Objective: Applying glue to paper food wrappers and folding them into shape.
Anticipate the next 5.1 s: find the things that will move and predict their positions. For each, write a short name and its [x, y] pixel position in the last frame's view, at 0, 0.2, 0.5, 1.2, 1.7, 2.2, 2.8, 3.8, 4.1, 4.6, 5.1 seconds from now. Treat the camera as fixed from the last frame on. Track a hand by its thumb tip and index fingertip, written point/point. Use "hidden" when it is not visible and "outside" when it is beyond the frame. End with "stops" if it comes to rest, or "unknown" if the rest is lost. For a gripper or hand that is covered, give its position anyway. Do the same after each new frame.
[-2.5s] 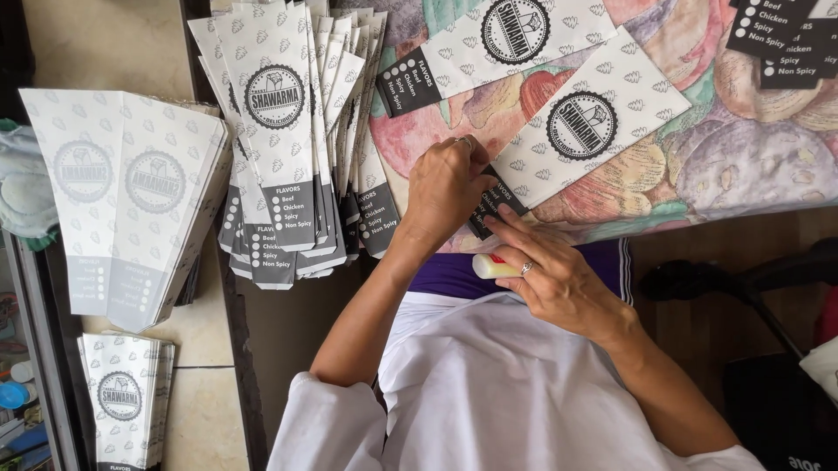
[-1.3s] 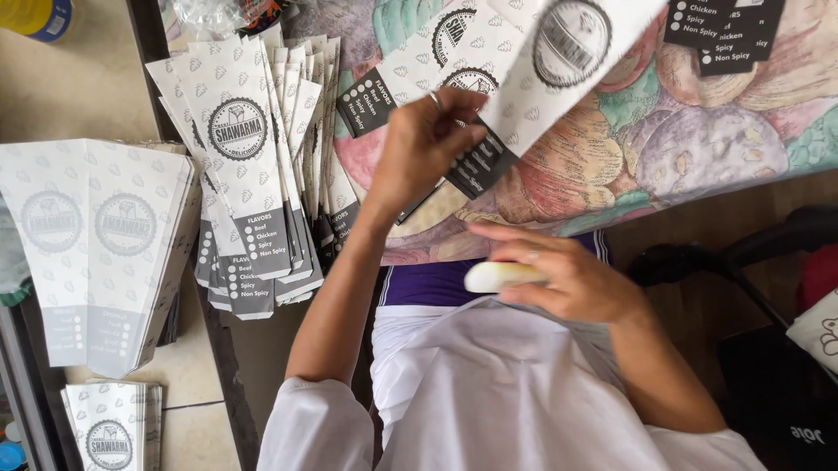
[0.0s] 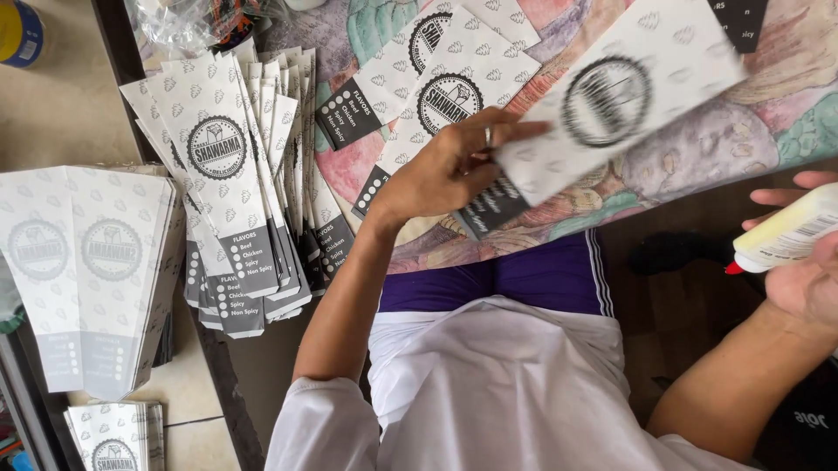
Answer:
glue bottle with red tip: [790, 233] [781, 225] [790, 201] [783, 118] [691, 113] [511, 193] [803, 74] stops
white and black shawarma wrapper: [602, 105] [551, 129] [550, 130] [558, 124] [551, 128] [548, 124] [552, 127] stops
left hand: [492, 164]/[536, 132] [458, 173]/[506, 146] [496, 179]/[501, 165] [504, 178]/[503, 179] [491, 166]/[485, 168] [485, 168]/[486, 166] [513, 185]/[515, 181] [516, 193]/[517, 193] [505, 204]/[524, 184] [496, 223]/[519, 192] [501, 228]/[519, 192]
right hand: [836, 236]/[806, 185] [824, 228]/[791, 180] [834, 205]/[830, 165] [784, 116]/outside [686, 118]/[741, 109] [513, 198]/[546, 173] [817, 51]/outside [632, 131]/[625, 136] [642, 131]/[627, 132] [630, 164]/[641, 139] [575, 106]/[604, 43]

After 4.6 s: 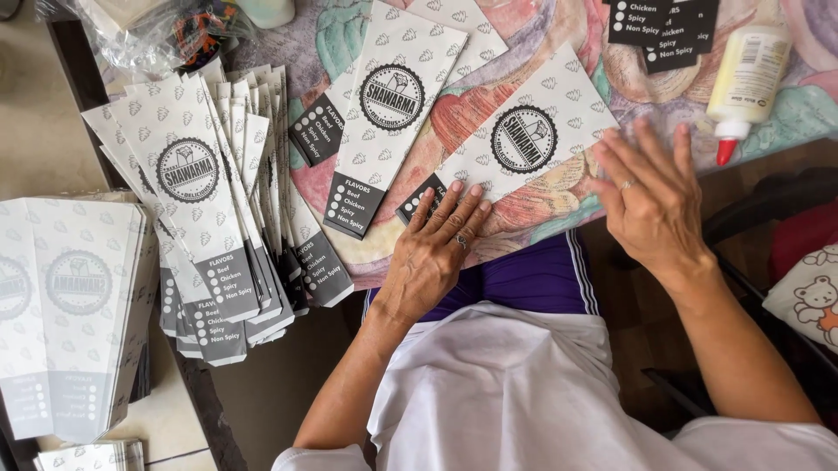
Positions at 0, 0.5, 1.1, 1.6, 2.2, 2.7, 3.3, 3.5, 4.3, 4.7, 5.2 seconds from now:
glue bottle with red tip: [746, 81] [746, 81] [746, 81] [746, 81] [746, 81] [746, 81] [746, 81] [746, 81] [746, 81] [738, 82] [731, 90]
white and black shawarma wrapper: [522, 140] [517, 138] [512, 141] [520, 138] [517, 131] [514, 134] [508, 143] [513, 167] [611, 55] outside outside
white and black shawarma wrapper: [390, 99] [390, 99] [390, 99] [390, 99] [390, 99] [390, 99] [382, 99] [394, 105] [478, 139] stops
left hand: [469, 232]/[488, 201] [474, 237]/[488, 201] [414, 221]/[419, 197] [421, 226]/[416, 195] [432, 239]/[450, 223] [457, 259]/[473, 243] [393, 200]/[371, 170] [415, 208]/[392, 180] [434, 208]/[433, 195] [430, 209]/[431, 205] [437, 204]/[423, 212]
right hand: [591, 168]/[600, 144] [535, 115]/[558, 54] [488, 167]/[516, 81] [525, 120]/[567, 38] [528, 213]/[527, 156] [467, 283]/[472, 199] [522, 223]/[493, 191] [526, 221]/[503, 227] unknown

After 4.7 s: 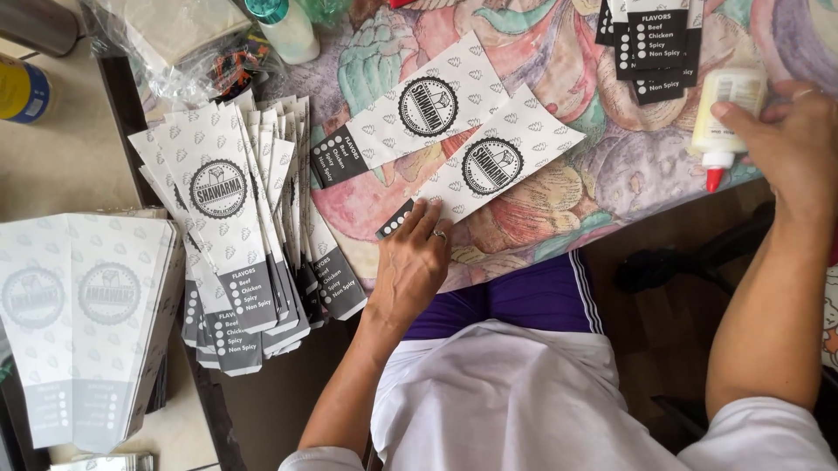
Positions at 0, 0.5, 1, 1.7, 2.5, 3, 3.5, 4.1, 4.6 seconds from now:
glue bottle with red tip: [727, 115] [719, 122] [698, 127] [677, 129] [674, 129] [614, 136] [473, 217] [590, 170] [481, 223]
left hand: [445, 229]/[445, 224] [450, 225]/[438, 232] [447, 226]/[442, 217] [445, 226]/[441, 230] [438, 222]/[435, 233] [429, 225]/[429, 229] [426, 223]/[430, 222] [427, 223]/[426, 229] [423, 221]/[413, 235]
right hand: [714, 105]/[766, 88] [720, 130]/[749, 101] [704, 129]/[729, 107] [682, 130]/[715, 118] [674, 132]/[707, 118] [608, 139]/[641, 125] [476, 227]/[493, 202] [591, 177]/[607, 153] [486, 232]/[503, 206]

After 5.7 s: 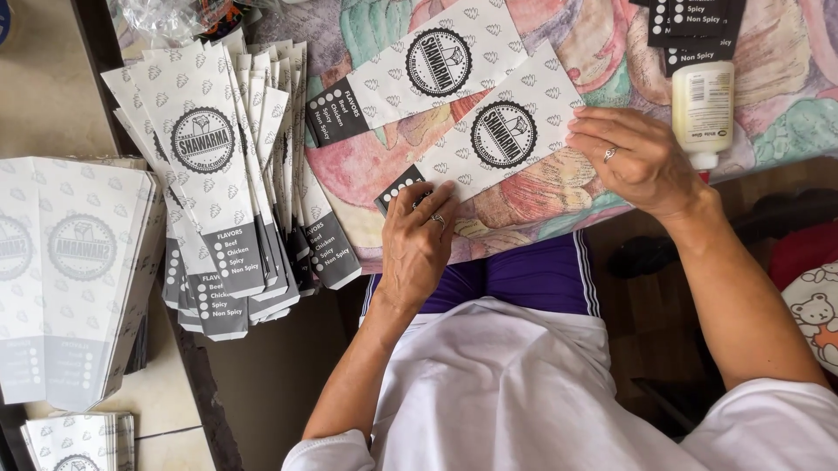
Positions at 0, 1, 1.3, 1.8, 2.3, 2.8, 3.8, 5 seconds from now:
white and black shawarma wrapper: [501, 136] [497, 137] [495, 140] [490, 138] [494, 138] [494, 136] outside outside
white and black shawarma wrapper: [436, 63] [436, 63] [436, 63] [436, 63] [436, 63] [436, 63] [513, 17] [532, 95]
left hand: [455, 204]/[456, 196] [456, 229]/[457, 201] [403, 203]/[421, 164] [405, 220]/[394, 196] [404, 223]/[393, 197] [402, 227]/[393, 197] [450, 98]/[468, 55] [492, 172]/[494, 164]
right hand: [579, 136]/[570, 140] [515, 172]/[506, 89] [515, 174]/[506, 86] [529, 162]/[538, 59] [440, 216]/[452, 120] [458, 202]/[476, 105] [729, 91]/[727, 135] [532, 147]/[538, 116]

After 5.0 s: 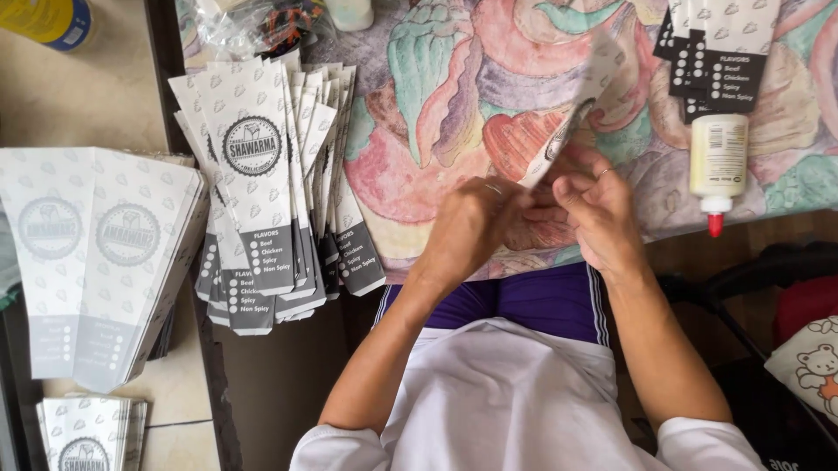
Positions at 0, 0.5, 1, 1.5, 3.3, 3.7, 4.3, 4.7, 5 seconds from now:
glue bottle with red tip: [719, 160] [719, 160] [719, 160] [719, 160] [719, 160] [719, 160] [707, 158] [735, 143] [695, 125]
white and black shawarma wrapper: [563, 131] [508, 103] [519, 89] [523, 88] hidden hidden [750, 40] stops
white and black shawarma wrapper: [253, 150] [253, 150] [253, 150] [253, 150] [230, 143] [235, 146] [518, 147] stops
left hand: [520, 197]/[523, 190] [506, 211]/[509, 200] [550, 219]/[541, 206] [533, 227]/[539, 209] [259, 233]/[265, 239] [291, 228]/[295, 230] [456, 200]/[447, 203] [439, 186]/[434, 203] [440, 184]/[434, 199]
right hand: [557, 178]/[564, 150] [561, 146]/[569, 122] [557, 215]/[563, 191] [583, 208]/[573, 189] unknown

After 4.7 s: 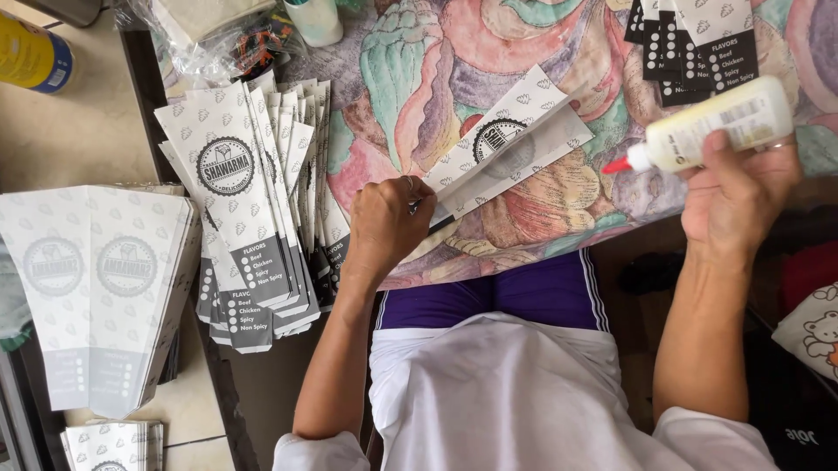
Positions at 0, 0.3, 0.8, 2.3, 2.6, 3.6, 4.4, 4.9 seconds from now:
glue bottle with red tip: [711, 128] [670, 114] [553, 164] [691, 134] stops
white and black shawarma wrapper: [503, 150] [503, 150] [494, 148] [499, 154] [495, 143] [471, 129] [482, 128] [506, 89]
left hand: [424, 195]/[421, 212] [425, 193]/[421, 207] [419, 194]/[414, 205] [435, 219]/[449, 207] [467, 219]/[468, 195] [465, 240]/[462, 188] [469, 244]/[463, 183] [531, 229]/[497, 146]
right hand: [708, 139]/[753, 103] [659, 119]/[707, 111] [545, 173]/[582, 157] [694, 123]/[729, 106] [553, 181]/[548, 165] [484, 233]/[481, 188] [563, 61]/[566, 19] [552, 182]/[526, 157]

